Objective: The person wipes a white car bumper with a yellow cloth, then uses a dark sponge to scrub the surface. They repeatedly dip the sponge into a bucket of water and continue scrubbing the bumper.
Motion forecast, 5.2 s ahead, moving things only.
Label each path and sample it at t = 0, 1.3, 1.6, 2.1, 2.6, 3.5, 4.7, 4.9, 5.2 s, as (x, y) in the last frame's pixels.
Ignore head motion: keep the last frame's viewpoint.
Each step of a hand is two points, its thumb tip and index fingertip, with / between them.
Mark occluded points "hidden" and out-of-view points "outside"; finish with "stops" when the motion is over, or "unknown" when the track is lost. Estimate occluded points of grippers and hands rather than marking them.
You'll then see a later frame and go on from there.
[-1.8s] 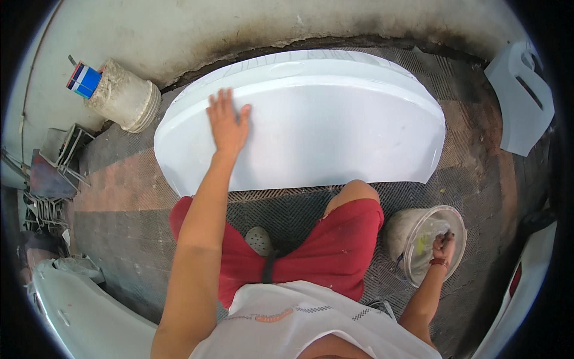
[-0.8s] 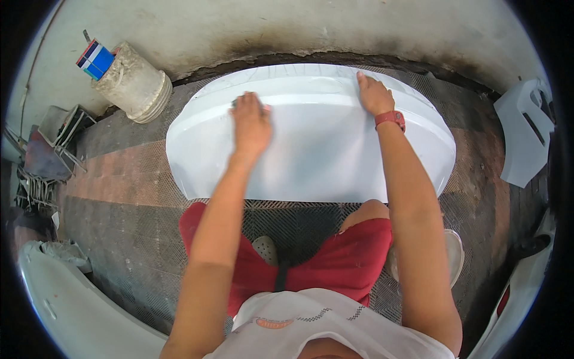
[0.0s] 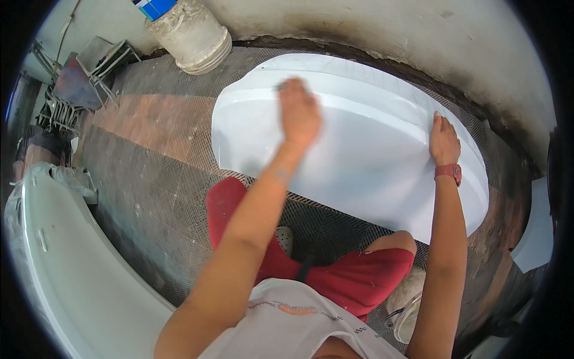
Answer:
dark sanding sponge: (291, 87) (371, 108) (227, 100) (218, 131) (221, 143) (228, 164) (248, 167) (303, 188) (228, 161)
left hand: (311, 100)/(296, 82) (377, 140)/(378, 111) (236, 93)/(224, 89) (217, 128)/(209, 132) unknown

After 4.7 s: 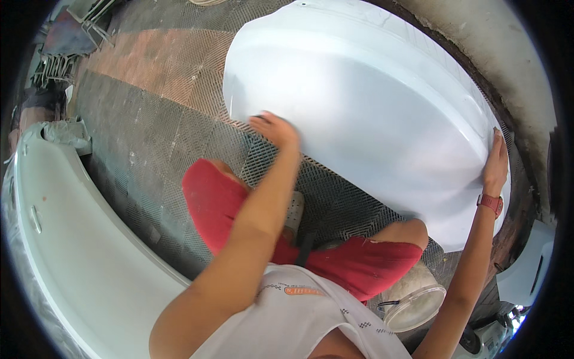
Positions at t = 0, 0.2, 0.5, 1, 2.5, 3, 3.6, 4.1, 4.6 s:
dark sanding sponge: (263, 119) (327, 155) (239, 109) (245, 91) (223, 78) (351, 175) (398, 144) (422, 102) (413, 90)
left hand: (267, 114)/(252, 122) (326, 141)/(302, 143) (240, 104)/(234, 115) (259, 85)/(238, 90) (224, 73)/(214, 79) (359, 165)/(330, 165) (398, 167)/(398, 137) (428, 140)/(429, 100) (427, 134)/(427, 99)
right hand: (499, 134)/(498, 130) (498, 133)/(498, 130) (497, 132)/(497, 131) (497, 132)/(497, 130) (496, 132)/(496, 130) (495, 130)/(497, 130) (492, 126)/(492, 125) stops

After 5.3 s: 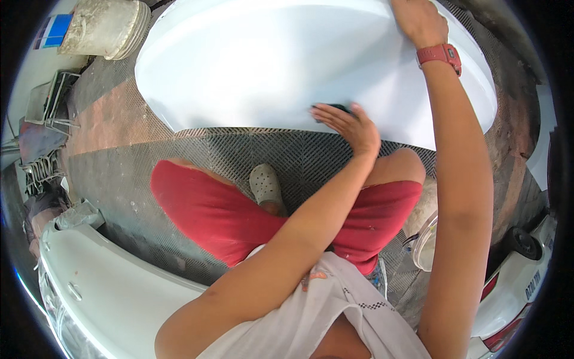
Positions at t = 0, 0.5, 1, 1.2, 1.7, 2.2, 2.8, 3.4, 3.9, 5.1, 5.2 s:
dark sanding sponge: (335, 110) (316, 120) (319, 74) (270, 56) (321, 15) (412, 76) (396, 94) (473, 224) hidden (281, 48) (265, 54)
left hand: (353, 102)/(316, 107) (312, 104)/(291, 120) (351, 85)/(317, 62) (300, 74)/(273, 45) (368, 56)/(342, 12) (366, 43)/outside (357, 45)/outside (362, 48)/outside (367, 48)/outside (269, 1)/outside (273, 0)/outside
right hand: outside outside outside outside outside (488, 164)/(476, 130) (407, 115)/(424, 102) (472, 224)/(483, 227) (412, 219)/(417, 219) (287, 59)/(308, 33) (266, 71)/(272, 40)

